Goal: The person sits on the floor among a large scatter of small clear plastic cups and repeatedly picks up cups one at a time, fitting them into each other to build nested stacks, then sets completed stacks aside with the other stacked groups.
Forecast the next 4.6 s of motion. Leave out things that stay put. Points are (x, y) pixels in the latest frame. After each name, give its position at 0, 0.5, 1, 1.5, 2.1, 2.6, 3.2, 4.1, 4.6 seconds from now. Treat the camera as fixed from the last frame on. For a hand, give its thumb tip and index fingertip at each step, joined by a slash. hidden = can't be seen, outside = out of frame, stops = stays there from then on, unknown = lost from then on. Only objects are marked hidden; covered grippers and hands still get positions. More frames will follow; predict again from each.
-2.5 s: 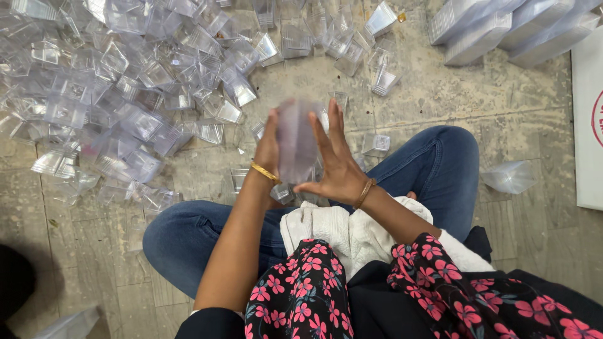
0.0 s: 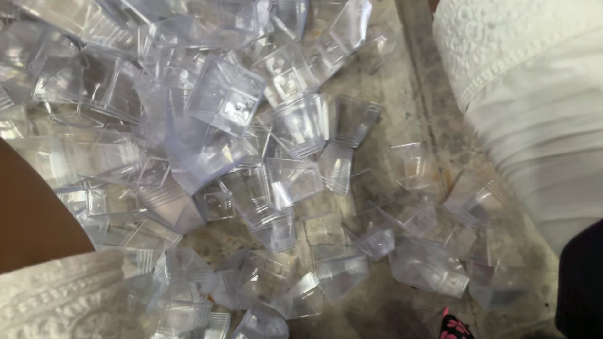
heap of loose clear plastic cups: hidden hidden (252, 175) (286, 248) (321, 289) (319, 296) (318, 319) stops

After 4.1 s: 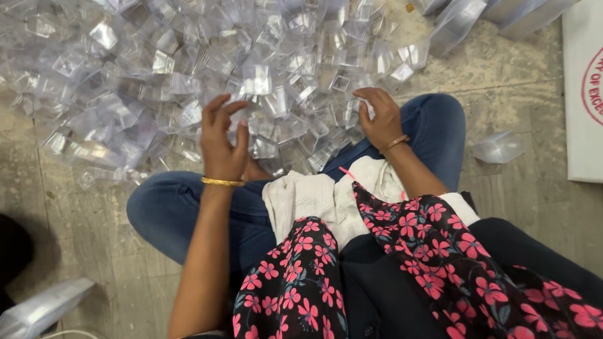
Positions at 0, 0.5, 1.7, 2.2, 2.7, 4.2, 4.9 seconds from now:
small clear plastic cup: hidden hidden (299, 136) (301, 133) (296, 134) (283, 138) (291, 143)
left hand: (242, 123)/(241, 106) (245, 114)/(246, 100) (300, 141)/(294, 113) (308, 151)/(298, 113) (308, 153)/(294, 110) (283, 128)/(282, 109) (285, 137)/(288, 123)
right hand: (363, 102)/(357, 91) (285, 65)/(275, 51) (327, 134)/(321, 111) (320, 142)/(317, 120) (315, 145)/(312, 128) (322, 93)/(324, 85) (349, 79)/(337, 73)

